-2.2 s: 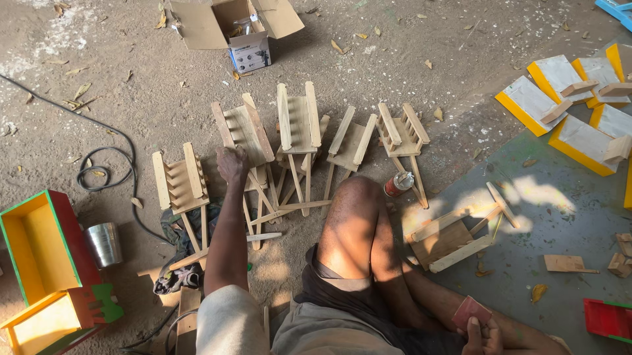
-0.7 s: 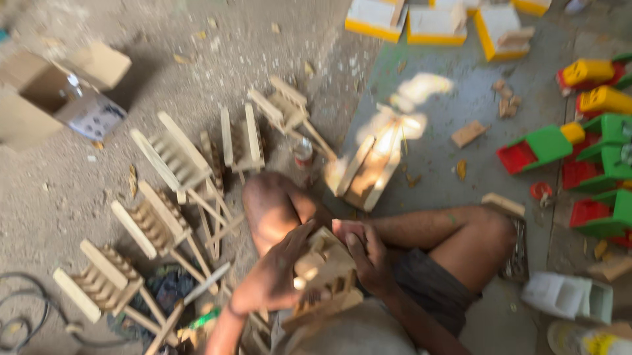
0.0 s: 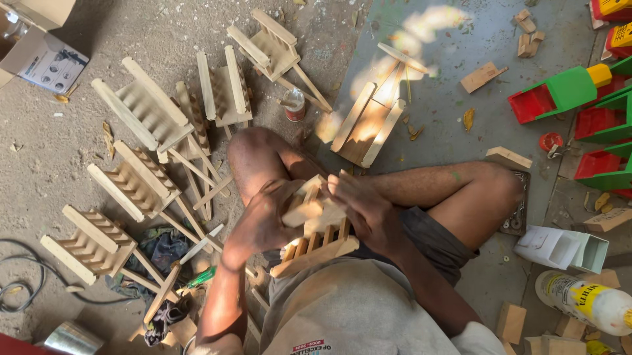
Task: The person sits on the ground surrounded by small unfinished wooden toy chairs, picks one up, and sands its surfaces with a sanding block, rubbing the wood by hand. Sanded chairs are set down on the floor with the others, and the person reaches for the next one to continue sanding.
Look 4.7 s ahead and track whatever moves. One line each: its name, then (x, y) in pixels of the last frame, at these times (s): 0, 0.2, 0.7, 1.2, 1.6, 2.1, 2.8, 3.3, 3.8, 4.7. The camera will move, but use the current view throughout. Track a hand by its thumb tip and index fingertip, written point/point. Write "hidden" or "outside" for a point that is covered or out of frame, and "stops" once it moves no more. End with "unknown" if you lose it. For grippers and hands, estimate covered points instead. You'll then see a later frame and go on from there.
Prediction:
unpainted wooden toy cart with slatted sides: (316, 229) (318, 237) (318, 243) (316, 241) (308, 236) (309, 236) (315, 233) stops
reddish-brown sandpaper block: hidden hidden hidden hidden hidden hidden hidden (385, 227) (361, 219) (356, 213)
left hand: (302, 230)/(303, 182) (305, 243)/(302, 194) (306, 242)/(302, 205) (300, 241)/(300, 200) (300, 241)/(299, 198) (300, 238)/(305, 197) (308, 229)/(315, 199) (306, 225)/(314, 191) stops
right hand: (344, 203)/(336, 186) (344, 217)/(335, 196) (350, 231)/(338, 213) (356, 234)/(344, 214) (356, 233)/(344, 214) (349, 223)/(340, 209) (360, 231)/(352, 213) (395, 228)/(380, 219) (351, 222)/(351, 216) (345, 218)/(349, 213)

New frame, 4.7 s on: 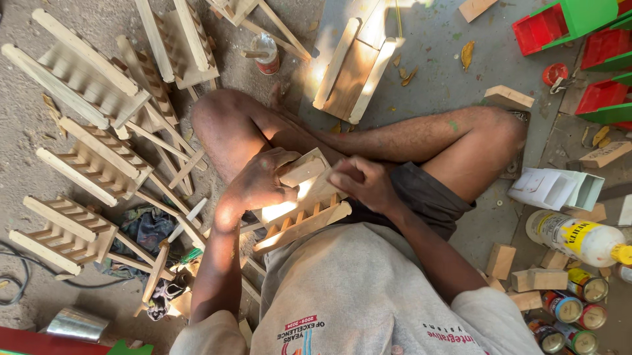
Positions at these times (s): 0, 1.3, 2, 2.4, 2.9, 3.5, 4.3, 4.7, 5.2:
reddish-brown sandpaper block: (347, 173) (335, 162) (334, 166) (332, 167) (324, 155) (318, 153) hidden hidden hidden
left hand: (292, 189)/(300, 158) (291, 194)/(296, 157) (289, 197)/(294, 159) (291, 195)/(292, 156) (291, 194)/(295, 158) (285, 189)/(290, 153) (285, 194)/(290, 156) (281, 198)/(286, 159) (283, 199)/(288, 159)
right hand: (336, 179)/(339, 173) (324, 166)/(327, 165) (324, 168)/(330, 171) (325, 164)/(329, 168) (317, 155)/(323, 153) (310, 153)/(321, 155) (352, 188)/(352, 197) (343, 204)/(339, 185) (347, 207)/(342, 187)

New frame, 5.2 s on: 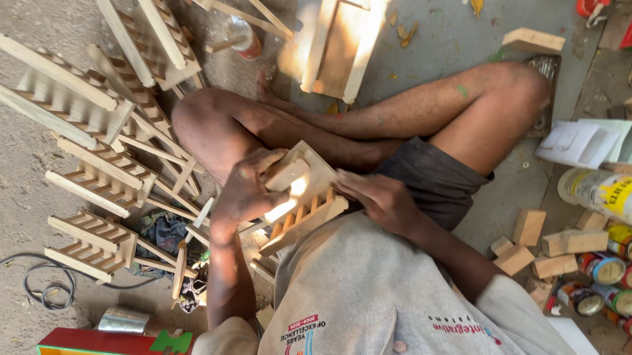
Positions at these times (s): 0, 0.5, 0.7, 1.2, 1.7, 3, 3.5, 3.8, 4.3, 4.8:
unpainted wooden toy cart with slatted sides: (301, 195) (300, 197) (298, 194) (299, 195) (302, 195) (176, 106) (192, 140) (201, 155) (201, 173) (100, 240)
reddish-brown sandpaper block: hidden hidden hidden hidden hidden (322, 170) (345, 150) (350, 151) (354, 142) (363, 116)
left hand: (284, 195)/(285, 151) (287, 187)/(286, 149) (284, 189)/(283, 149) (287, 190)/(287, 149) (288, 183)/(285, 144) (132, 63)/(142, 48) (171, 125)/(162, 111) (193, 149)/(181, 129) (233, 168)/(223, 154) (147, 231)/(147, 221)
right hand: (353, 193)/(344, 173) (329, 178)/(320, 153) (321, 168)/(305, 144) (314, 162)/(306, 148) (344, 178)/(330, 157) (332, 162)/(315, 157) (357, 138)/(335, 140) (360, 139)/(340, 142) (358, 133)/(345, 133) (366, 107)/(353, 104)

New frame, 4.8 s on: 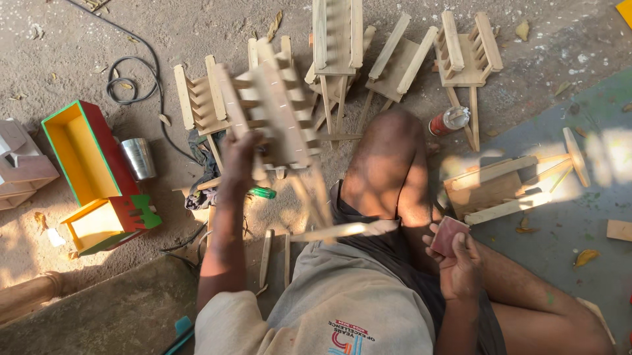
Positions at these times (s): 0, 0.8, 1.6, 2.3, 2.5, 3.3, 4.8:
unpainted wooden toy cart with slatted sides: (272, 113) (293, 170) stops
unpainted wooden toy cart with slatted sides: (271, 57) (271, 57) (272, 78) outside outside (433, 276) (464, 294)
reddish-brown sandpaper block: (449, 237) (462, 243) (458, 244) (456, 242) (454, 237) (449, 219) hidden
left hand: (259, 134)/(261, 129) (279, 182)/(285, 166) (268, 88)/(256, 94) (198, 29)/(199, 38) (210, 26)/(209, 22) (368, 239)/(362, 216) (360, 263)/(398, 231)
right hand: (462, 234)/(449, 222) (473, 240)/(465, 230) (470, 242)/(460, 233) (465, 239)/(456, 232) (464, 235)/(457, 224) (459, 228)/(446, 208) (420, 267)/(430, 242)

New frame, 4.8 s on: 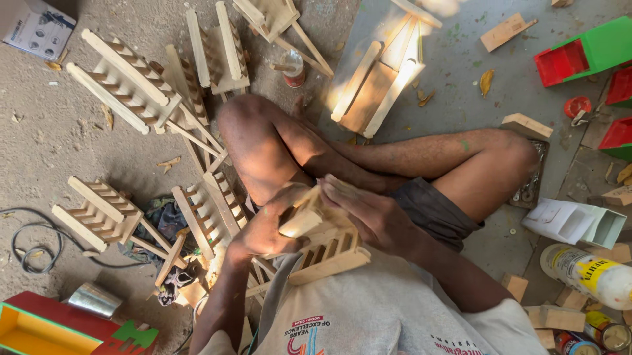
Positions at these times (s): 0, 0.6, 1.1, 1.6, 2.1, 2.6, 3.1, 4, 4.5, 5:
unpainted wooden toy cart with slatted sides: (326, 235) (328, 224) (333, 214) (338, 208) (343, 204) stops
reddish-brown sandpaper block: hidden hidden hidden hidden (393, 196) (390, 200) (393, 208) (372, 179) (376, 185) (378, 191)
left hand: (305, 243)/(316, 194) (308, 235)/(319, 190) (315, 227)/(323, 187) (316, 222)/(327, 184) (317, 220)/(327, 182) (318, 223)/(329, 183) (315, 224)/(328, 182) (319, 224)/(332, 184) (318, 225)/(329, 184) (316, 224)/(327, 185)
right hand: (347, 210)/(332, 188) (362, 208)/(352, 185) (368, 206)/(359, 184) (363, 195)/(357, 172) (387, 196)/(382, 191) (373, 205)/(376, 202) (378, 213)/(379, 213) (359, 181)/(362, 180) (360, 186)/(362, 184) (363, 193)/(365, 192)

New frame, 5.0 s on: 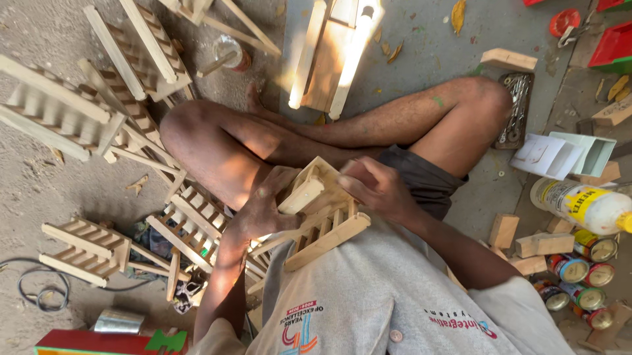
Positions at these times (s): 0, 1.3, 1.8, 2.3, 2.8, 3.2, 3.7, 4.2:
reddish-brown sandpaper block: (357, 176) (380, 186) (376, 200) (381, 211) (352, 179) (331, 158) (353, 177) (385, 200)
right hand: (342, 182)/(344, 178) (370, 190)/(367, 189) (363, 200)/(362, 202) (373, 208)/(373, 211) (341, 183)/(345, 189) (321, 162)/(320, 167) (341, 179)/(343, 181) (379, 195)/(378, 202)

